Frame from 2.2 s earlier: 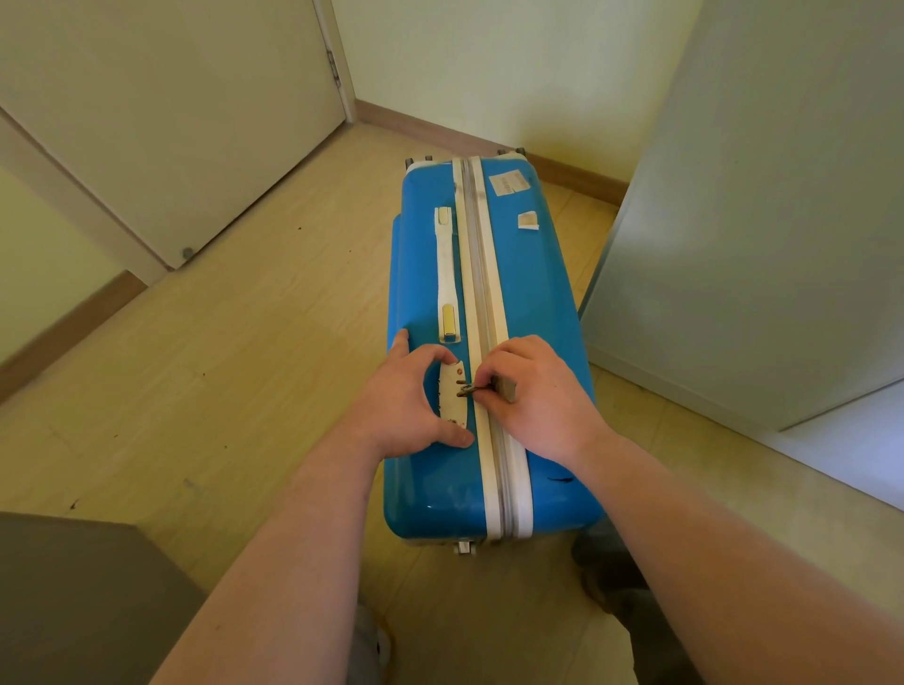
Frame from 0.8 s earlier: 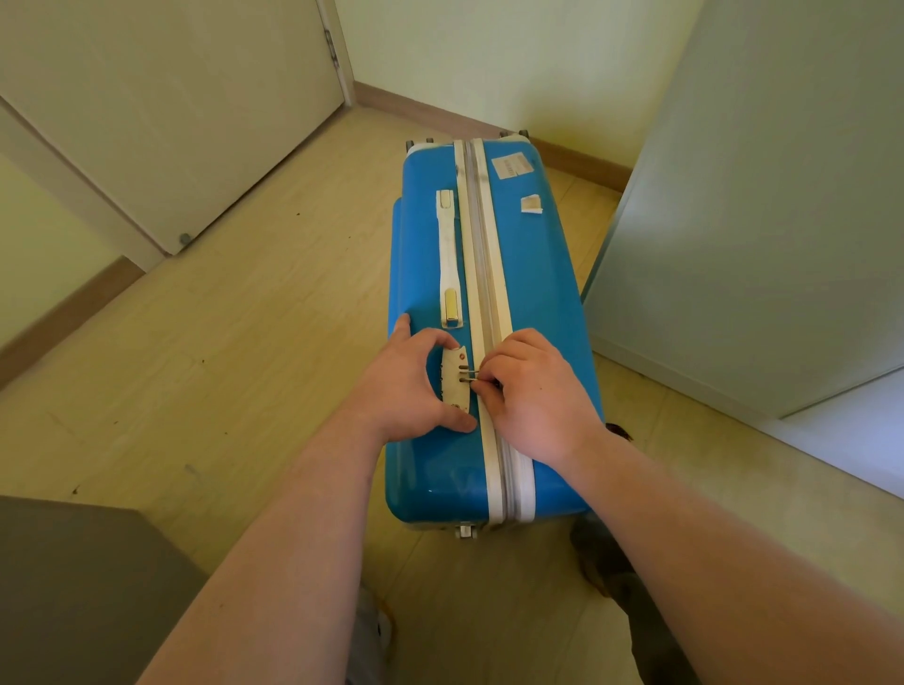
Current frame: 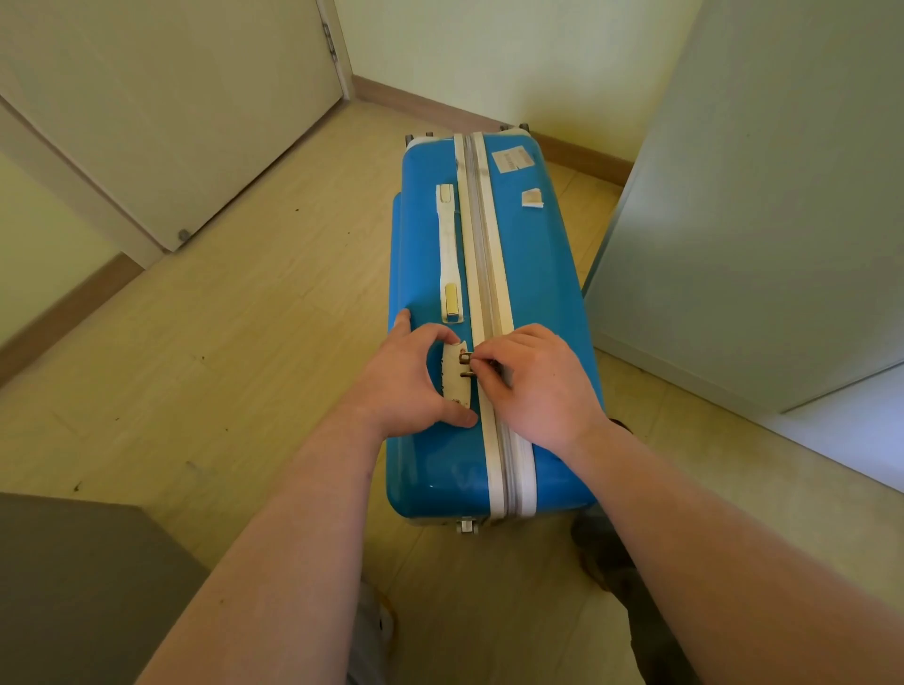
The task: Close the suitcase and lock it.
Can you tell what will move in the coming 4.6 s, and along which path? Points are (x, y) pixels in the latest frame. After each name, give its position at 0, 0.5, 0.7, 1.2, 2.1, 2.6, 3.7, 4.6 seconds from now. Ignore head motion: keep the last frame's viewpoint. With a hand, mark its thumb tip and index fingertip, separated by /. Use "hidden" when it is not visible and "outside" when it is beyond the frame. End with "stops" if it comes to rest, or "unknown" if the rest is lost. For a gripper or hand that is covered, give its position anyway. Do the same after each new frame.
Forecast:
blue hard-shell suitcase: (490, 323) (492, 324) (491, 324) (490, 324) (492, 324) (492, 323) (496, 323) (492, 342)
left hand: (480, 419)/(463, 337) (480, 419)/(463, 337) (479, 420)/(462, 336) (480, 418)/(463, 335) (481, 421)/(465, 334) (482, 421)/(467, 330) (482, 420)/(466, 332) (417, 377)/(398, 419)
right hand: (478, 361)/(473, 363) (472, 351)/(461, 361) (470, 350)/(456, 360) (468, 362)/(461, 358) (461, 363)/(468, 359) (479, 375)/(479, 370) (473, 365)/(476, 375) (588, 361)/(572, 404)

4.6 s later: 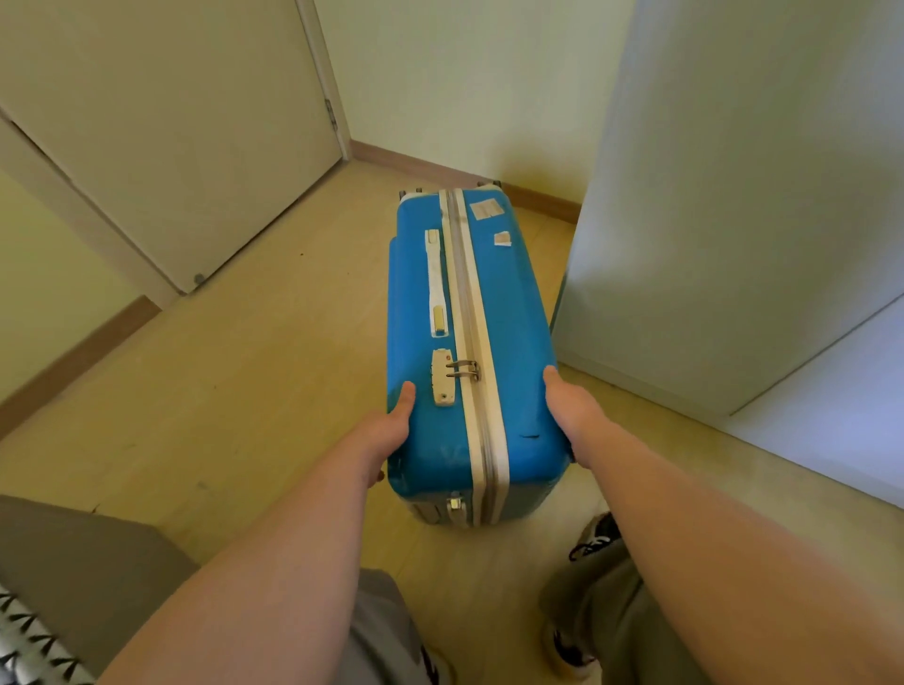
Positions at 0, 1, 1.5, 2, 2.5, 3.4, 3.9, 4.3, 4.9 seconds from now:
blue hard-shell suitcase: (472, 353) (469, 265) (489, 317) (467, 336) (377, 344) (350, 363) (413, 249) (479, 197) (525, 165)
left hand: (412, 379)/(397, 420) (369, 211)/(353, 223) (385, 229)/(345, 180) (355, 225)/(362, 195) (337, 253)/(313, 286) (247, 274)/(253, 250) (405, 181)/(357, 174) (470, 133)/(435, 110) (508, 121)/(490, 78)
right hand: (548, 365)/(541, 403) (523, 174)/(535, 208) (518, 200)/(529, 193) (368, 286)/(478, 212) (434, 250)/(473, 195) (267, 328)/(350, 305) (437, 229)/(451, 203) (503, 160)/(502, 120) (525, 122)/(543, 67)

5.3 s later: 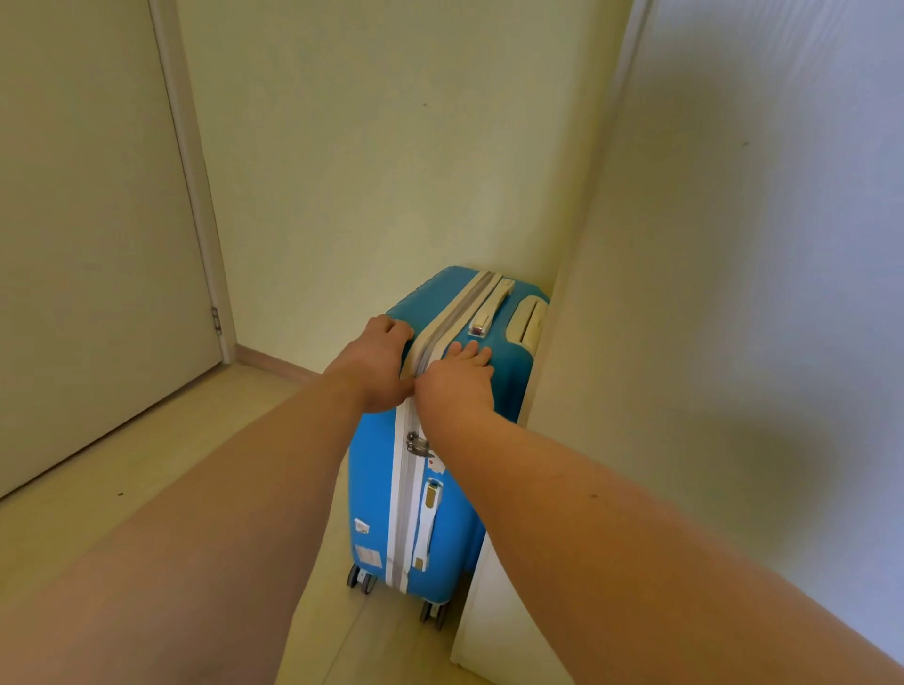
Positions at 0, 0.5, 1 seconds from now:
blue hard-shell suitcase: (438, 431) (454, 411) (455, 404)
left hand: (421, 382)/(410, 339) (450, 355)/(435, 318) (450, 348)/(444, 309)
right hand: (439, 383)/(463, 337) (456, 354)/(483, 314) (454, 348)/(487, 310)

